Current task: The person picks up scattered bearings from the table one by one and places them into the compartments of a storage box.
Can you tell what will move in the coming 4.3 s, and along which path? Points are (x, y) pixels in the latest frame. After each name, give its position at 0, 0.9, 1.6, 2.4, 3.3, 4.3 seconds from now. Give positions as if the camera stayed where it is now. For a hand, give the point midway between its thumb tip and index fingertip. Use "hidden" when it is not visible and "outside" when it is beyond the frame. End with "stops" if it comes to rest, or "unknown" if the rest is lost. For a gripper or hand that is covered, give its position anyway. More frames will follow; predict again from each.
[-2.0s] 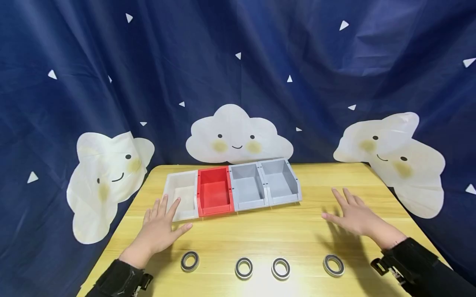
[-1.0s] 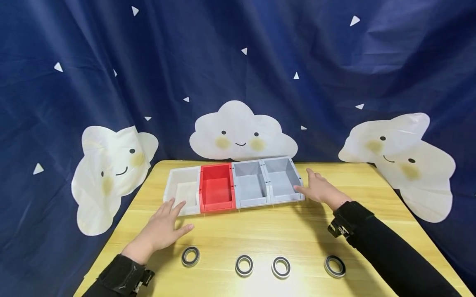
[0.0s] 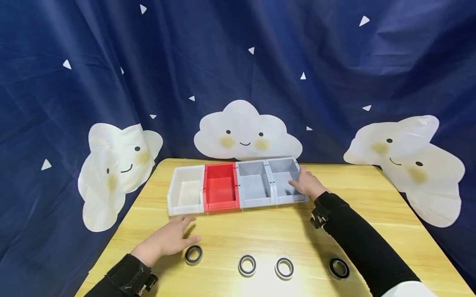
white, red and gray storage box: (238, 186) (238, 186) (244, 192) (258, 200) (266, 204) (268, 206)
left hand: (197, 229) (201, 246) (201, 248) (202, 251) (204, 255) (201, 259)
right hand: (297, 173) (302, 173) (314, 185) (333, 197) (345, 207) (346, 208)

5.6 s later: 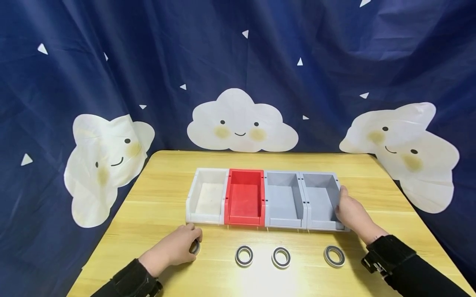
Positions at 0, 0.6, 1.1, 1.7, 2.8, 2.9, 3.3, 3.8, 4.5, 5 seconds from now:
black and silver bearing: (194, 247) (194, 246) (194, 246) (195, 225) (205, 191) (207, 191) (214, 192) (216, 194) stops
left hand: (196, 253) (196, 253) (197, 252) (197, 230) (206, 194) (208, 194) (215, 194) (215, 197) stops

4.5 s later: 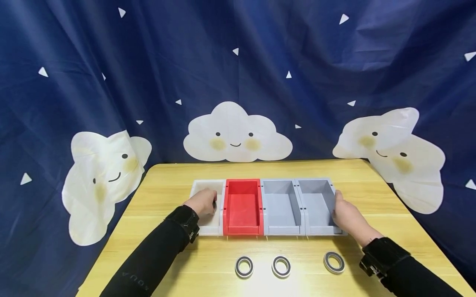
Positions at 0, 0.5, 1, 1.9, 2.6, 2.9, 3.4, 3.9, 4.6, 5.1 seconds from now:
left hand: (212, 209) (213, 209) (213, 210) (215, 206) (219, 207) (227, 214) (244, 242) (250, 265) (248, 272) (249, 275)

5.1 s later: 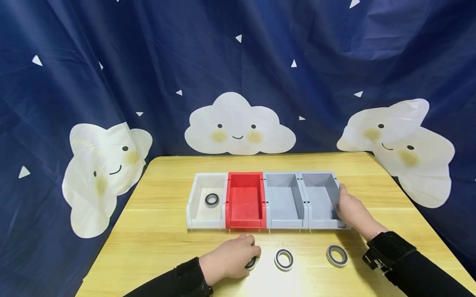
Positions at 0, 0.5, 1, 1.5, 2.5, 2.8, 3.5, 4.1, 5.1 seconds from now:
black and silver bearing: (250, 262) (250, 261) (250, 262) (248, 255) (245, 204) (247, 198) (249, 196) (251, 200) (252, 200)
left hand: (252, 269) (252, 269) (252, 267) (250, 260) (249, 209) (250, 203) (250, 201) (249, 205) (252, 202)

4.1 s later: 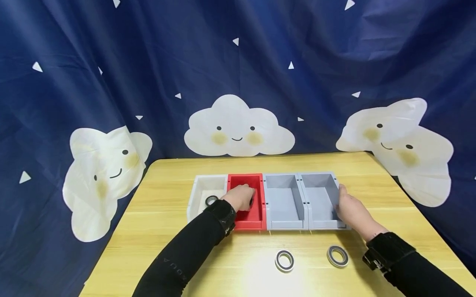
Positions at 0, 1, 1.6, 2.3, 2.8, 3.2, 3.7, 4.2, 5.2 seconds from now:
left hand: (249, 206) (252, 203) (252, 203) (253, 205) (257, 211) (277, 235) (290, 262) (289, 270) (290, 269)

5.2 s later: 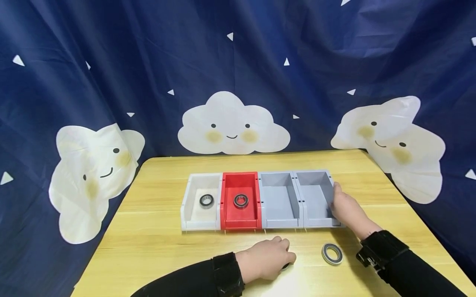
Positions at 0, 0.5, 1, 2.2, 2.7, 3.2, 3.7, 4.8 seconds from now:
black and silver bearing: (285, 264) (286, 265) (288, 254) (282, 212) (281, 203) (283, 200) hidden hidden
left hand: (286, 268) (286, 268) (290, 258) (286, 217) (285, 208) (284, 202) stops

